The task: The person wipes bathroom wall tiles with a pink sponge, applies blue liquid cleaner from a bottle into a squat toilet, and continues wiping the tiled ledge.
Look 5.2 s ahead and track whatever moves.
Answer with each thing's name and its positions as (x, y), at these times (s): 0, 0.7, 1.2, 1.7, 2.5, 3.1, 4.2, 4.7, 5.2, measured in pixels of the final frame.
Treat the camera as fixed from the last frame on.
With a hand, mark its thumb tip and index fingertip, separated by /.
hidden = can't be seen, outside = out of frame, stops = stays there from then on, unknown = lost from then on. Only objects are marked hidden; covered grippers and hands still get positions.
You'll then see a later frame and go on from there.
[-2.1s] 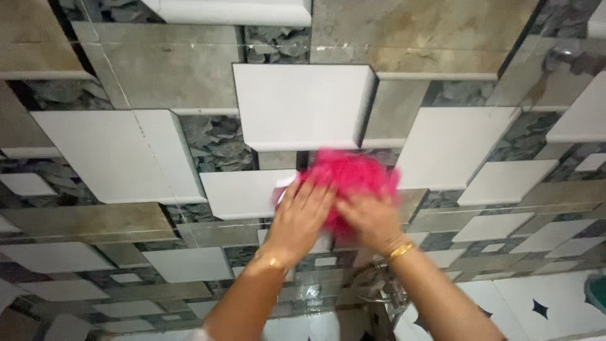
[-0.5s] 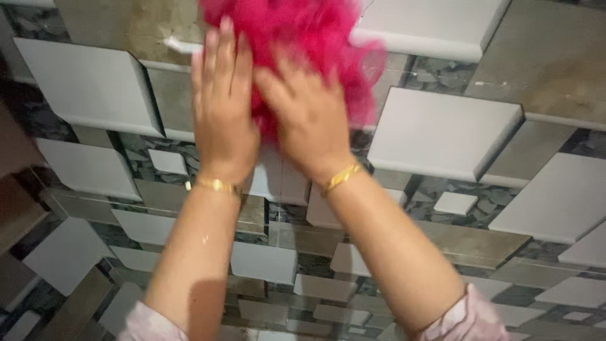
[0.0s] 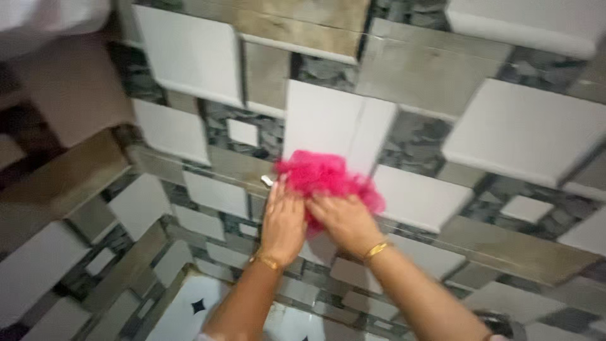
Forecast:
pink mesh bath sponge: (325, 185) (208, 46) (202, 20) (188, 99) (339, 160) (433, 310) (378, 248) (384, 267) (391, 301)
left hand: (302, 214)/(296, 184) (177, 108)/(160, 60) (194, 80)/(158, 21) (182, 152)/(162, 115) (312, 204)/(305, 167) outside/(373, 317) (384, 298)/(376, 270) (393, 306)/(383, 265) (369, 324)/(377, 290)
right hand: (327, 219)/(311, 202) (198, 95)/(181, 78) (211, 63)/(179, 35) (185, 134)/(170, 120) (330, 202)/(316, 181) (444, 332)/(429, 327) (382, 280)/(371, 255) (405, 304)/(387, 283) (402, 322)/(390, 311)

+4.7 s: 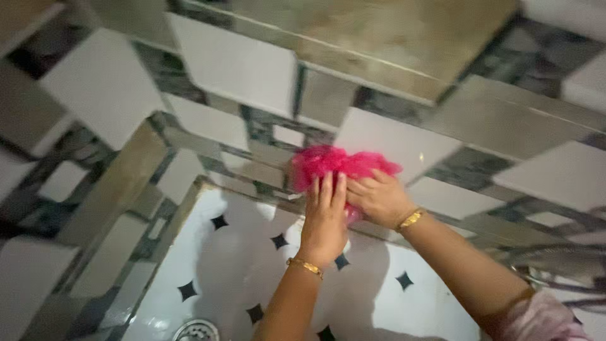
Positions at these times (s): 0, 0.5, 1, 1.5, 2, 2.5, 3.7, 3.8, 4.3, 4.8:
pink mesh bath sponge: (341, 174) (347, 199) (504, 120) (425, 161) (560, 74) (487, 150) (494, 183) (503, 189) (468, 213) (474, 207)
left hand: (349, 212)/(340, 174) (325, 225)/(333, 194) (447, 157)/(488, 127) (398, 171)/(412, 148) (487, 79)/(553, 30) (433, 147)/(469, 118) (465, 157)/(484, 130) (471, 169)/(490, 143) (481, 208)/(491, 165) (476, 183)/(477, 165)
right hand: (360, 205)/(343, 188) (356, 216)/(346, 207) (453, 144)/(481, 135) (407, 178)/(415, 158) (500, 94)/(536, 79) (474, 155)/(490, 137) (525, 196)/(517, 180) (536, 201)/(521, 182) (475, 209)/(473, 192) (486, 231)/(471, 210)

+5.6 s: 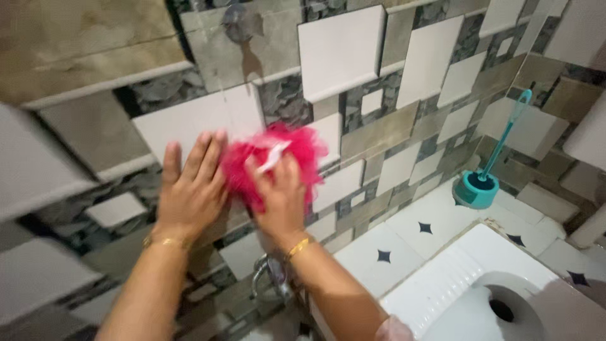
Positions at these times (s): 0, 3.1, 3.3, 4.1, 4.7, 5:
pink mesh bath sponge: (274, 166) (442, 116) (402, 181) outside outside outside
right hand: (262, 194)/(258, 157) (442, 87)/(458, 96) (416, 145)/(427, 155) outside outside outside

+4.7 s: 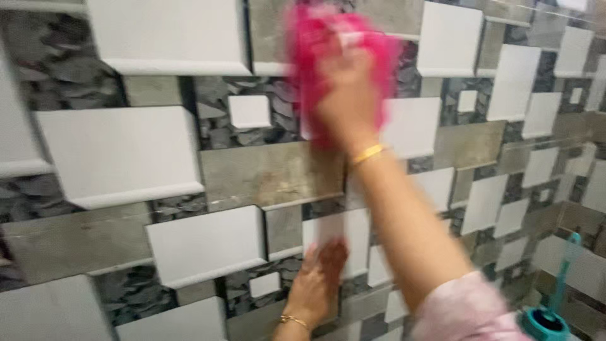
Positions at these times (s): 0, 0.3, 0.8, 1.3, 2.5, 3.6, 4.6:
pink mesh bath sponge: (341, 71) (368, 60) (142, 231) (360, 183) (260, 223) (340, 282) (376, 201)
left hand: (336, 280)/(343, 249) (336, 279)/(348, 249) (342, 299)/(347, 256) (301, 317)/(311, 281) (260, 274)/(240, 249) (273, 288)/(226, 252) (272, 290)/(221, 257)
right hand: (331, 94)/(324, 60) (334, 53)/(339, 18) (150, 262)/(118, 251) (342, 196)/(336, 167) (250, 256)/(235, 238) (343, 298)/(317, 279) (371, 206)/(357, 180)

